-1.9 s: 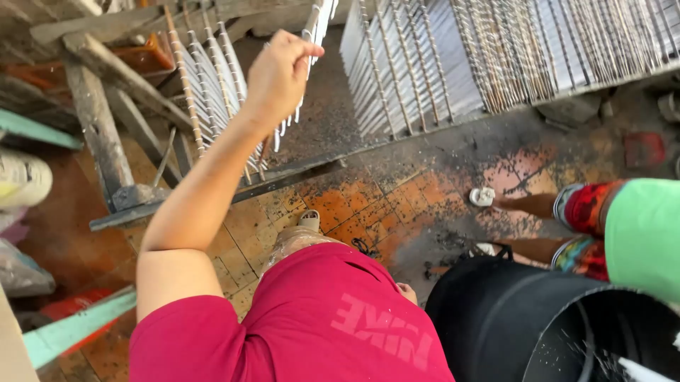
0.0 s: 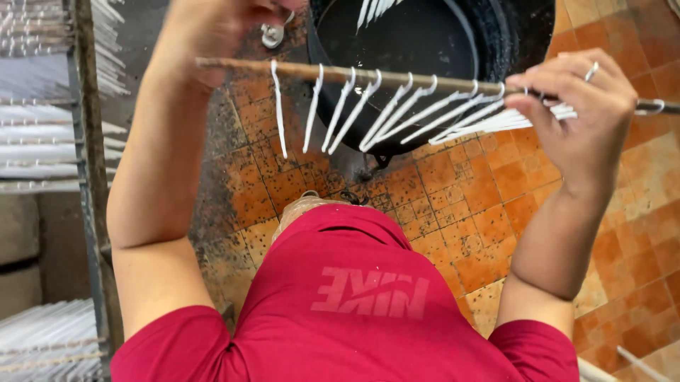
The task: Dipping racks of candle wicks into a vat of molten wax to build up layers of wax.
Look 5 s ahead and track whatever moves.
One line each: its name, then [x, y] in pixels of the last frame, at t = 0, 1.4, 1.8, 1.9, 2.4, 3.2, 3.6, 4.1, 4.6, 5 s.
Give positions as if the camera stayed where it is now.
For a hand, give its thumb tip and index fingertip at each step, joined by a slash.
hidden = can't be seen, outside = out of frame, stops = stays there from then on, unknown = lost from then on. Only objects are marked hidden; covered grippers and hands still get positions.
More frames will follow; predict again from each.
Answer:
wooden rod with hanging white candle wicks: [425, 93] hidden hidden hidden outside outside outside [493, 6] [483, 9] [481, 12]
right hand: [507, 97]/[515, 84] [477, 70]/[479, 67] [480, 89]/[481, 93] [515, 77]/[524, 74] [591, 56]/[600, 52] [598, 0]/outside [614, 10]/outside [585, 17]/[593, 6] [571, 16]/[575, 8] [570, 14]/[573, 4]

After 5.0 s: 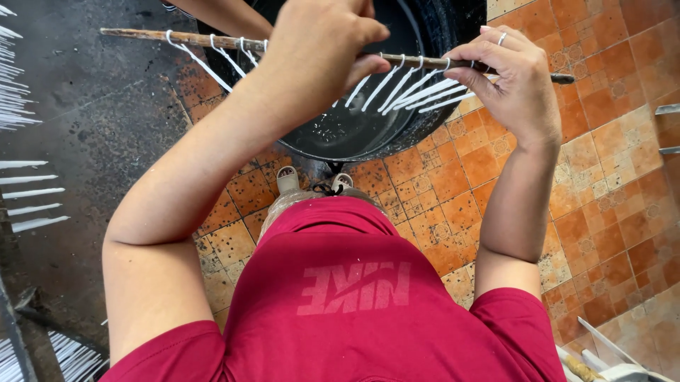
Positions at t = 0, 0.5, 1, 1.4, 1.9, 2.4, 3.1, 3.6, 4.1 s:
wooden rod with hanging white candle wicks: [351, 66] [337, 61] [332, 60] [338, 60] [338, 58] [346, 55] [367, 42] [367, 41] [363, 46]
left hand: [386, 68]/[377, 43] [397, 69]/[391, 55] [320, 67]/[315, 45] [325, 71]/[325, 37] [331, 55]/[322, 50] [341, 54]/[333, 48] [357, 40]/[353, 40] [355, 37]/[355, 30] [353, 46]/[352, 36]
right hand: [444, 71]/[449, 57] [431, 69]/[436, 57] [434, 64]/[437, 50] [436, 62]/[440, 48] [449, 58]/[456, 39] [470, 43]/[491, 9] [460, 99]/[482, 93] stops

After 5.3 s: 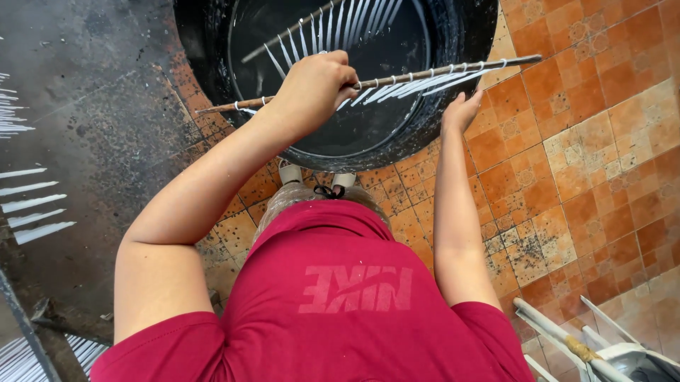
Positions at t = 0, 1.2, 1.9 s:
wooden rod with hanging white candle wicks: [367, 87] [331, 71] [339, 72]
left hand: [355, 91]/[352, 86] [323, 80]/[322, 78] [327, 79]/[326, 79]
right hand: [466, 92]/[479, 85] [483, 107]/[503, 108] [488, 107]/[510, 110]

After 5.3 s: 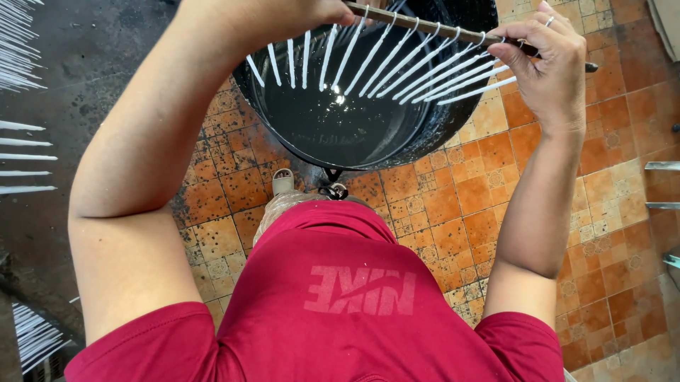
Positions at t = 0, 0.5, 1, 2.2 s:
wooden rod with hanging white candle wicks: [356, 32] [347, 36] [376, 65] [338, 66]
right hand: [487, 46]/[494, 40] [487, 55]/[491, 46] [475, 71]/[478, 64] [486, 132]/[503, 127]

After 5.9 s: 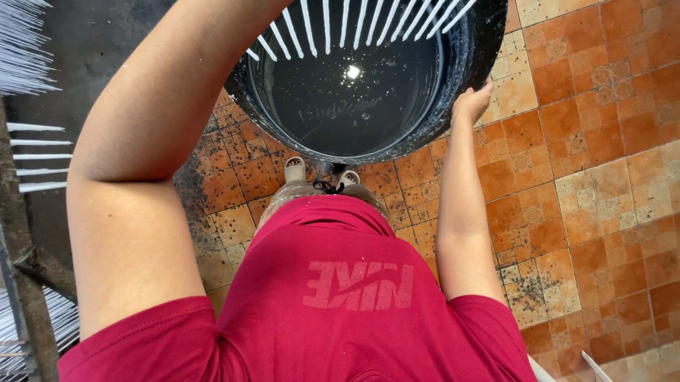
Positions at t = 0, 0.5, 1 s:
right hand: [470, 89]/[485, 78] [471, 101]/[489, 94] [480, 111]/[499, 107]

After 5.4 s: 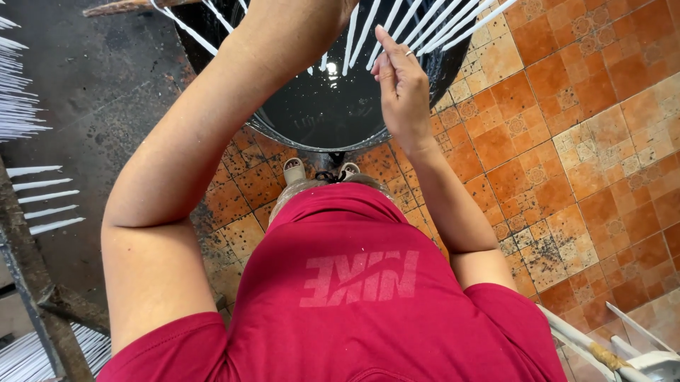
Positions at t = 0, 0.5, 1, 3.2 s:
right hand: [382, 61]/[380, 28] [407, 69]/[397, 61] [443, 81]/[471, 72] [464, 55]/[491, 47]

